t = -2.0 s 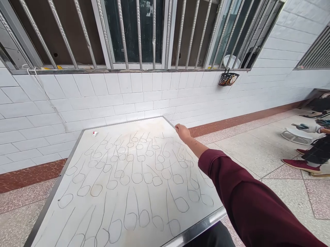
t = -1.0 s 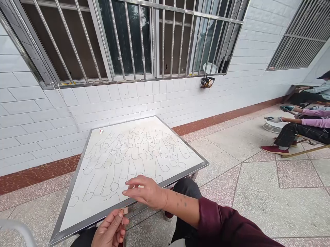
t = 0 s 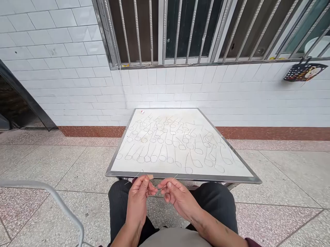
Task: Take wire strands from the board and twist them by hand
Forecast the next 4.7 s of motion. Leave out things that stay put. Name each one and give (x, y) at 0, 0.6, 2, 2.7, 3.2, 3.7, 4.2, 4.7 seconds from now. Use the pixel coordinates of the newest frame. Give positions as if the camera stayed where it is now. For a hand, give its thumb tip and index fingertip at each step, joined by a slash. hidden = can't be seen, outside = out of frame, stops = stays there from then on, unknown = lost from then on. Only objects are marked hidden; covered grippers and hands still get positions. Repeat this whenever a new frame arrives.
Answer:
thin wire strand: (157, 187) (160, 195) (157, 185) (156, 187) (157, 187) (156, 187) (160, 189) (160, 188)
left hand: (148, 177)/(152, 178) (148, 184)/(153, 190) (152, 183)/(155, 193) (156, 187)/(159, 194) (158, 188)/(161, 193) (159, 188)/(162, 193) (158, 187)/(160, 194) (157, 186)/(159, 193)
right hand: (168, 183)/(161, 186) (165, 187)/(157, 181) (163, 186)/(155, 183) (165, 190)/(155, 190) (167, 191)/(156, 187) (168, 192)/(156, 186) (164, 187)/(159, 184) (162, 184)/(162, 189)

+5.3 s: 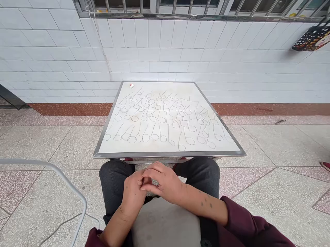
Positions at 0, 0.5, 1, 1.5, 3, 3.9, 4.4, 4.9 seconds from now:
thin wire strand: (143, 177) (154, 171) (160, 176) (157, 179) (152, 171) stops
left hand: (148, 177)/(151, 184) (153, 174)/(157, 181) (152, 175)/(157, 180) (156, 178)/(158, 187) (149, 173)/(155, 173) (151, 173)/(157, 174) (152, 173)/(156, 173) (150, 173)/(154, 173)
right hand: (142, 186)/(142, 181) (155, 162)/(155, 167) (155, 161)/(153, 161) (153, 167)/(150, 170) (156, 169)/(152, 168) (159, 169)/(153, 168) (160, 167)/(153, 168) (161, 162)/(157, 169)

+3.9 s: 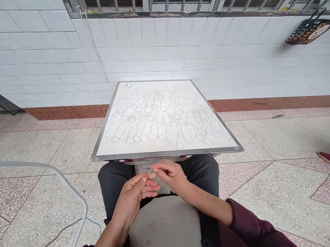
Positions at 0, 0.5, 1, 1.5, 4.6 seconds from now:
right hand: (157, 170)/(151, 170) (158, 168)/(151, 169) (159, 163)/(155, 170) (157, 167)/(157, 171) (157, 169)/(156, 170)

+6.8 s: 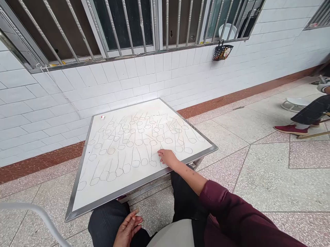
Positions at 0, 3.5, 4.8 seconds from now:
thin wire strand: (160, 158) hidden (144, 168)
thin wire strand: hidden (152, 137) (117, 207)
left hand: (133, 216)/(138, 211) (143, 191)/(148, 188) (115, 208)/(122, 204)
right hand: (158, 154)/(157, 154) (157, 136)/(157, 136) (139, 202)/(140, 202)

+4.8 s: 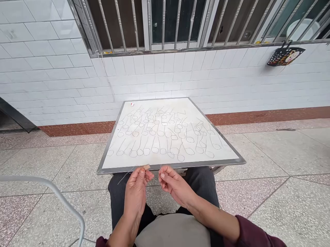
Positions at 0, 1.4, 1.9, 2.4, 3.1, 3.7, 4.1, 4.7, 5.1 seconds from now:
thin wire strand: (143, 170) (161, 169) (147, 181) (147, 182) (144, 172) (145, 176) (146, 177) (151, 183) (151, 182)
left hand: (144, 169)/(147, 169) (154, 175)/(160, 174) (141, 167)/(142, 164) (142, 168)/(142, 164) (140, 170)/(139, 167) (149, 177)/(152, 186) (151, 178)/(154, 187) (153, 180)/(156, 190) (153, 180)/(157, 189)
right hand: (161, 173)/(160, 174) (162, 161)/(160, 161) (154, 181)/(153, 178) (152, 184)/(150, 184) (159, 175)/(154, 172) (160, 176)/(155, 173) (159, 183)/(151, 181) (159, 183)/(154, 186) (158, 183)/(154, 184)

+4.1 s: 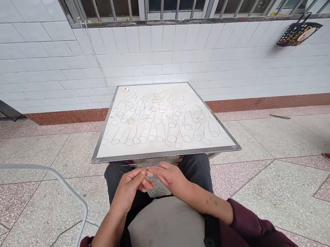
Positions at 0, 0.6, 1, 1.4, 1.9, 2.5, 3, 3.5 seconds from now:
thin wire strand: (141, 168) (147, 174) (146, 172) (147, 174) (146, 173) (144, 172) (142, 177) (146, 173)
left hand: (147, 169)/(150, 178) (149, 171)/(152, 180) (149, 171)/(153, 179) (150, 173)/(153, 183) (149, 173)/(154, 182) (147, 175)/(152, 181) (149, 180)/(153, 189) (151, 180)/(157, 189)
right hand: (156, 173)/(147, 172) (155, 173)/(150, 175) (155, 173)/(150, 174) (155, 174)/(150, 176) (154, 172)/(150, 174) (154, 170)/(149, 173) (144, 177)/(141, 175) (149, 179)/(147, 175)

